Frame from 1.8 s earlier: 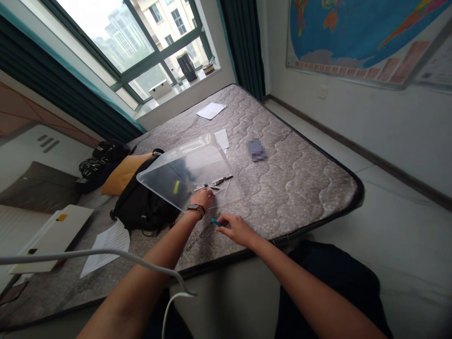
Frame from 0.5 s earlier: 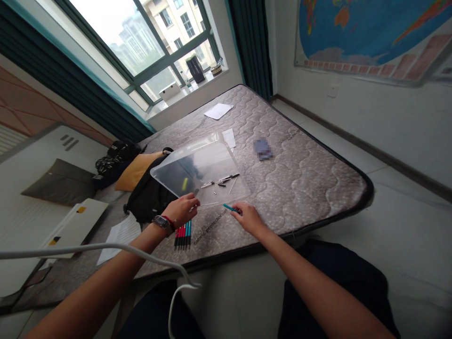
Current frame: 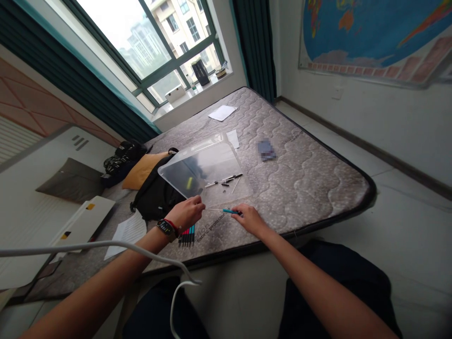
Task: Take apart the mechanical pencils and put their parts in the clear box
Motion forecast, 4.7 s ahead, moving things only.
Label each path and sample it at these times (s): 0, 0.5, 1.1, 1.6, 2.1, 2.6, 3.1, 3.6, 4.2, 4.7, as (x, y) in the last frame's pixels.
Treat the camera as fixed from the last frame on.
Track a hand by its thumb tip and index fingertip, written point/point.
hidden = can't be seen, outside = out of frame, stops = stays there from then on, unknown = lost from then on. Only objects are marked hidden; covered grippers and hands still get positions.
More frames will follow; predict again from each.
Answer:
teal mechanical pencil barrel: (232, 212) (232, 211) (230, 213) (230, 213) (231, 210) (231, 210) (232, 210) (230, 211) (225, 219) (225, 220)
left hand: (201, 211)/(203, 213) (201, 209)/(202, 213) (217, 211)/(219, 214) (201, 193)/(203, 191) (210, 197)/(209, 195) (210, 195)/(210, 193) (212, 196)/(212, 192) (211, 199)/(212, 199) (200, 211)/(200, 209) (201, 213)/(201, 210)
right hand: (233, 215)/(231, 212) (233, 214)/(231, 211) (231, 216)/(228, 214) (231, 216)/(229, 213) (232, 214)/(229, 210) (232, 213)/(229, 210) (231, 214)/(229, 210) (230, 215)/(228, 212) (225, 223)/(223, 220) (224, 224)/(222, 220)

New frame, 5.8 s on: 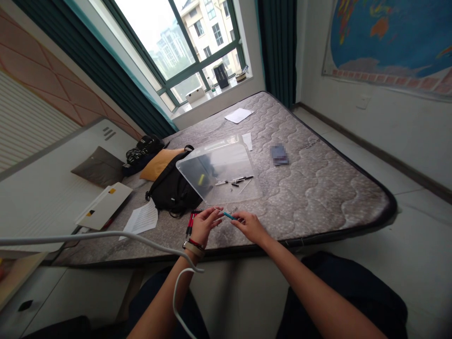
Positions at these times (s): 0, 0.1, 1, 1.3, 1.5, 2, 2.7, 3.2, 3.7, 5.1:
teal mechanical pencil barrel: (231, 217) (231, 217) (232, 218) (233, 217) (233, 215) (228, 220) (201, 226) (197, 232) (198, 226) (198, 233)
black pencil grip sleeve: (239, 180) (239, 180) (239, 180) (239, 180) (239, 180) (239, 180) (239, 180) (239, 180) (237, 181) (207, 213)
left hand: (218, 211)/(220, 210) (218, 211)/(220, 210) (223, 210)/(223, 211) (226, 211)/(226, 211) (226, 210)/(225, 210) (228, 221)/(230, 220) (201, 226)/(205, 223) (196, 234)/(203, 231) (196, 228)/(203, 224) (196, 236)/(203, 232)
right hand: (232, 221)/(230, 218) (232, 221)/(230, 218) (233, 222)/(231, 220) (232, 221)/(232, 219) (233, 220)/(232, 218) (230, 225)/(228, 220) (237, 217)/(243, 223) (234, 208)/(239, 212) (235, 183)/(235, 184) (194, 216)/(200, 214)

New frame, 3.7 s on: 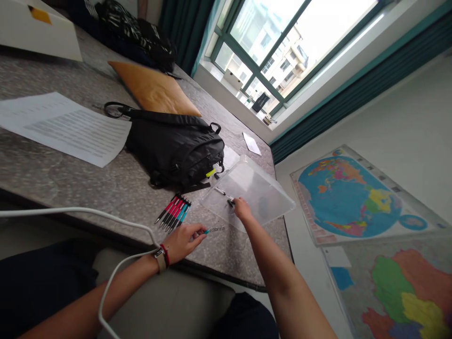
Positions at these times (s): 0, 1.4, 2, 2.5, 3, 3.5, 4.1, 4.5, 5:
teal mechanical pencil barrel: (203, 233) (202, 242) (204, 246) (203, 246) (202, 245) (204, 247) (208, 249) (209, 255) (213, 259)
black pencil grip sleeve: (232, 201) (229, 230) (222, 239) (212, 243) (213, 240) (214, 240) (216, 243) (213, 246) (216, 249)
left hand: (206, 236)/(208, 233) (205, 247)/(206, 242) (206, 250)/(208, 245) (205, 251)/(207, 245) (204, 250)/(206, 246) (206, 252)/(206, 248) (210, 255)/(209, 251) (209, 256)/(208, 258) (213, 261)/(209, 268)
right hand: (236, 205)/(232, 203) (232, 233)/(232, 231) (222, 240)/(222, 239) (212, 244)/(212, 243) (209, 245)/(211, 238) (210, 241)/(215, 239) (215, 244)/(219, 239) (215, 250)/(215, 241) (220, 256)/(217, 245)

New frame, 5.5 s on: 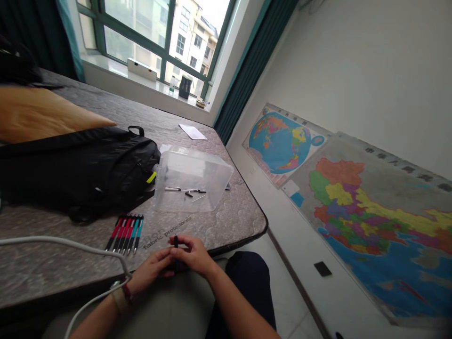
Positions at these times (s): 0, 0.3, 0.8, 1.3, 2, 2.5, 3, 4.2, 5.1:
teal mechanical pencil barrel: (175, 252) (180, 259) (176, 258) (179, 253) (182, 253) (190, 248) (189, 253) (186, 248) (167, 244)
black pencil grip sleeve: (176, 242) (183, 251) (178, 255) (183, 244) (190, 245) (199, 235) (195, 239) (189, 235) (162, 233)
left hand: (177, 255)/(183, 253) (180, 263)/(185, 260) (180, 264)/(184, 259) (182, 261)/(185, 256) (182, 259)/(179, 252) (184, 266)/(187, 251) (183, 270)/(187, 260) (182, 263)/(188, 255) (173, 248)/(179, 244)
right hand: (172, 250)/(170, 240) (177, 260)/(182, 255) (173, 263)/(171, 260) (182, 247)/(179, 240) (184, 247)/(186, 245) (199, 233)/(199, 234) (196, 237)/(195, 238) (189, 235)/(188, 235) (188, 193)/(187, 193)

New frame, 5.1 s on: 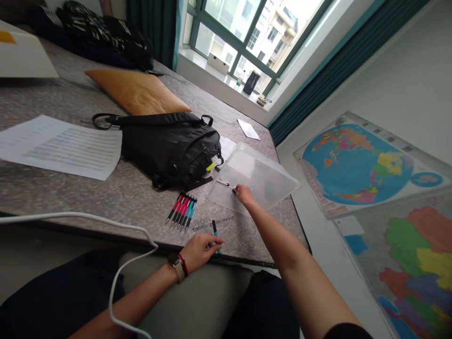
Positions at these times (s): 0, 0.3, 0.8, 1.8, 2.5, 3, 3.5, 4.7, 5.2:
black pencil grip sleeve: (214, 225) (215, 224) (215, 226) (203, 220) stops
black pencil end cap: (234, 191) (234, 191) (233, 192) (226, 239) stops
left hand: (221, 246)/(225, 243) (221, 245)/(225, 243) (220, 246)/(224, 244) (217, 235)/(219, 228) stops
right hand: (237, 191)/(235, 191) (236, 190)/(233, 190) (232, 194)/(231, 192) (228, 242)/(229, 240) (227, 243)/(229, 242) (228, 245)/(228, 240) (231, 241)/(225, 247) (229, 243)/(228, 245) (228, 243)/(226, 249)

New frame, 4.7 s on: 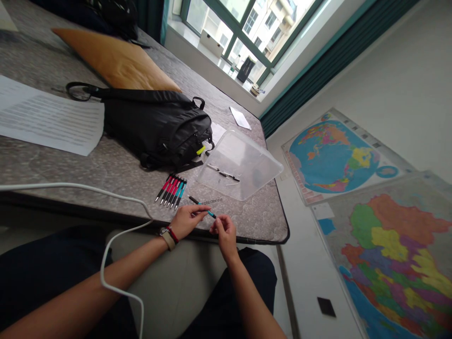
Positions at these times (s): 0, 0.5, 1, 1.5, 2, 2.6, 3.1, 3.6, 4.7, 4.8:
black pencil grip sleeve: (194, 200) (193, 200) (194, 201) (200, 196) (203, 199) (205, 199) (204, 197) hidden (205, 201) (205, 201)
black pencil end cap: (215, 218) (214, 217) (214, 219) (205, 221) (201, 227) hidden hidden hidden hidden hidden
left hand: (207, 213)/(210, 209) (206, 212)/(210, 208) (208, 213)/(211, 210) (208, 212)/(207, 207) (206, 210)/(200, 206) (201, 204)/(201, 208) (202, 201)/(201, 208) unknown
right hand: (218, 218)/(216, 220) (216, 218)/(214, 224) (217, 218)/(214, 223) (206, 226)/(205, 229) (203, 232)/(205, 237) (229, 184)/(226, 181) (221, 180)/(217, 181) (215, 182)/(212, 181) (213, 194)/(210, 194) (213, 195)/(211, 195)

